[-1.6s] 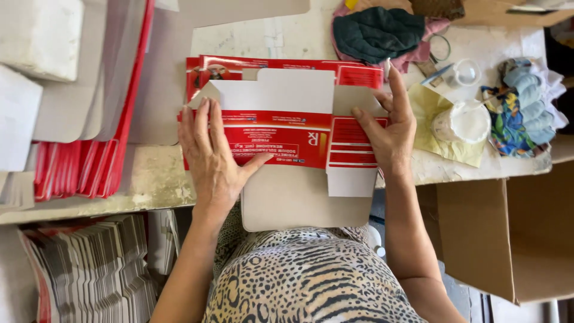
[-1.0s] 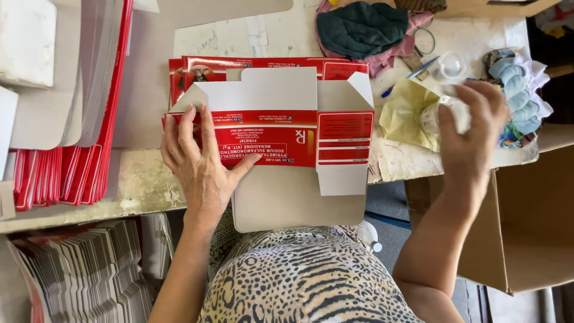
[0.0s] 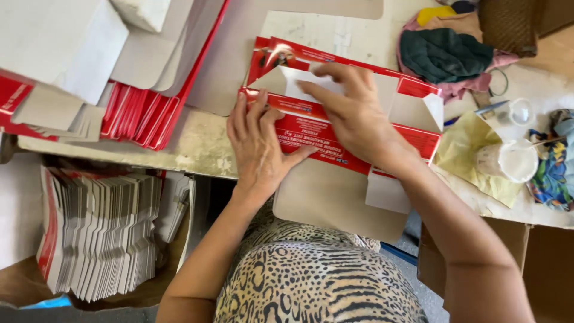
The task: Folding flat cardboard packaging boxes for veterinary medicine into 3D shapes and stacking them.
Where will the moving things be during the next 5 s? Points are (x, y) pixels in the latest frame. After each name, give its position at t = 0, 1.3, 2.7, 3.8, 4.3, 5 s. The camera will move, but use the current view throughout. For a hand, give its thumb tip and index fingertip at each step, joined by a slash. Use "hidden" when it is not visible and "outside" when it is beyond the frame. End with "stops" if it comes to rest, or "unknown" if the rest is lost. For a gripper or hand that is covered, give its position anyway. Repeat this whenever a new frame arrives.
red and white medicine carton: (327, 144) (345, 181) (355, 191) (316, 138) stops
red and white medicine carton: hidden hidden hidden outside outside (337, 134)
left hand: (314, 151)/(276, 112) (379, 150)/(370, 132) (375, 182)/(357, 174) (329, 132)/(319, 72) (325, 129)/(313, 78) (285, 88)/(286, 54)
right hand: (331, 105)/(307, 85) (391, 195)/(430, 113) (455, 129)/(475, 87) unknown

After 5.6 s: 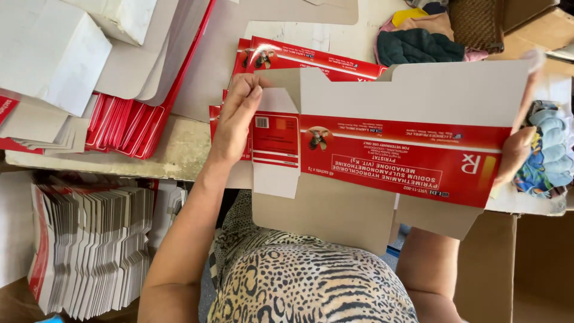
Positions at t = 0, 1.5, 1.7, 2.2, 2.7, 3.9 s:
red and white medicine carton: (372, 157) (313, 143) (317, 142) (326, 148) (324, 150) (322, 146)
left hand: (260, 93)/(270, 87) (253, 108)/(211, 65) (262, 107)/(235, 62) (306, 158)/(254, 101) (303, 158)/(259, 101) (301, 155)/(260, 100)
right hand: (501, 135)/(564, 90) (357, 141)/(413, 96) (356, 139)/(411, 94) (378, 129)/(442, 84) (460, 177)/(492, 166) (431, 119)/(422, 103)

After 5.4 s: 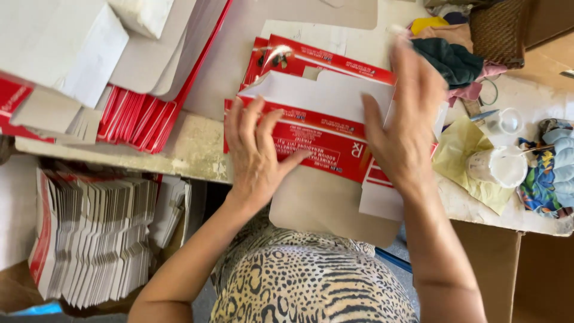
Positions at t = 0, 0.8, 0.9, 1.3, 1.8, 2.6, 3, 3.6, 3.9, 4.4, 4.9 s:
red and white medicine carton: (327, 144) (353, 183) (360, 186) (371, 189) (340, 179) (323, 141) (323, 141) (323, 141) (323, 141) (323, 141) hidden
red and white medicine carton: hidden hidden hidden hidden hidden outside (323, 21) (332, 109) (390, 121) (383, 164) (330, 160)
left hand: (310, 155)/(278, 117) (376, 154)/(367, 141) (381, 180)/(363, 172) (386, 180)/(375, 173) (350, 155)/(334, 153) (338, 146)/(332, 87) (339, 143)/(333, 85) (311, 119)/(304, 78) (279, 102)/(275, 66) (283, 102)/(285, 71) (251, 92)/(267, 75)
right hand: (368, 100)/(392, 54) (393, 187)/(431, 114) (400, 177)/(426, 104) (375, 138)/(364, 66) (447, 135)/(467, 82) (328, 3)/outside unknown

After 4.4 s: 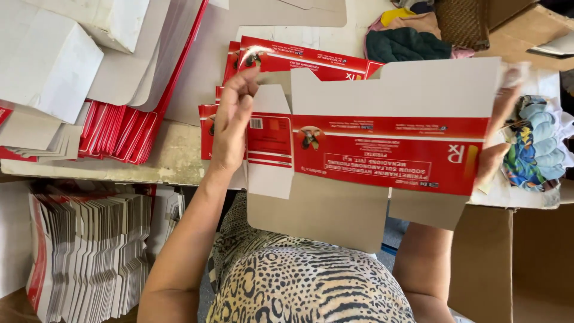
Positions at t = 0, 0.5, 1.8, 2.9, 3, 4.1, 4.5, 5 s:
red and white medicine carton: (363, 154) (311, 155) (318, 143) (316, 145) (316, 142) (309, 146) (304, 140) (318, 165)
left hand: (259, 102)/(261, 73) (226, 94)/(242, 77) (253, 114)/(244, 78) (300, 153)/(261, 101) (300, 153)/(259, 100) (292, 148)/(248, 121) (292, 151)/(248, 123) (310, 110)/(335, 58)
right hand: (439, 139)/(501, 89) (391, 140)/(432, 85) (356, 135)/(414, 93) (477, 157)/(496, 155) (463, 143)/(473, 126) (302, 113)/(269, 91) (319, 108)/(282, 93) (393, 130)/(464, 109)

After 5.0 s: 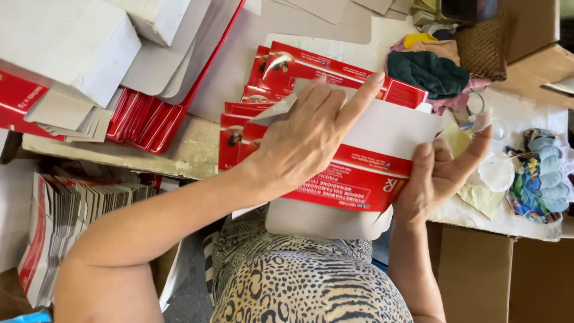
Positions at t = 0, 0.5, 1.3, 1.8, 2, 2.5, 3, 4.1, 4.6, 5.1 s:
red and white medicine carton: (336, 170) (336, 184) (355, 187) (315, 153) (319, 153) stops
red and white medicine carton: hidden hidden hidden hidden hidden outside hidden (368, 162) (318, 175) (313, 148)
left hand: (337, 117)/(372, 70) (367, 180)/(343, 161) (378, 174)/(359, 164) (321, 138)/(323, 98) (331, 143)/(322, 90) (330, 142)/(319, 90) (329, 140)/(319, 90) (268, 105)/(265, 70) (242, 119)/(270, 101) (260, 118)/(239, 65)
right hand: (410, 144)/(480, 130) (384, 186)/(406, 114) (408, 159)/(410, 79) (382, 110)/(394, 70) (353, 55)/(376, 2) (318, 22)/outside unknown

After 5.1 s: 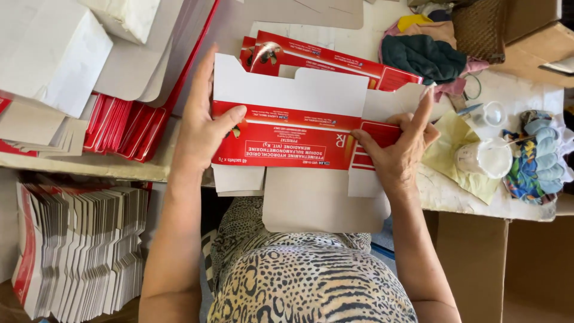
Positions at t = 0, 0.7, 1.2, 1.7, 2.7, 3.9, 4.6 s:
red and white medicine carton: (305, 139) (330, 147) (326, 148) (327, 146) (323, 144) (316, 160) (327, 192)
left hand: (247, 111)/(221, 57) (299, 162)/(257, 99) (300, 160)/(257, 98) (299, 159)/(253, 98) (296, 154)/(257, 114) (322, 136)/(339, 82) (346, 186)/(320, 176)
right hand: (356, 132)/(431, 95) (405, 140)/(450, 108) (487, 158)/(498, 157) (450, 131)/(427, 121) (454, 127)/(438, 122) (398, 146)/(476, 129) (371, 178)/(381, 96)

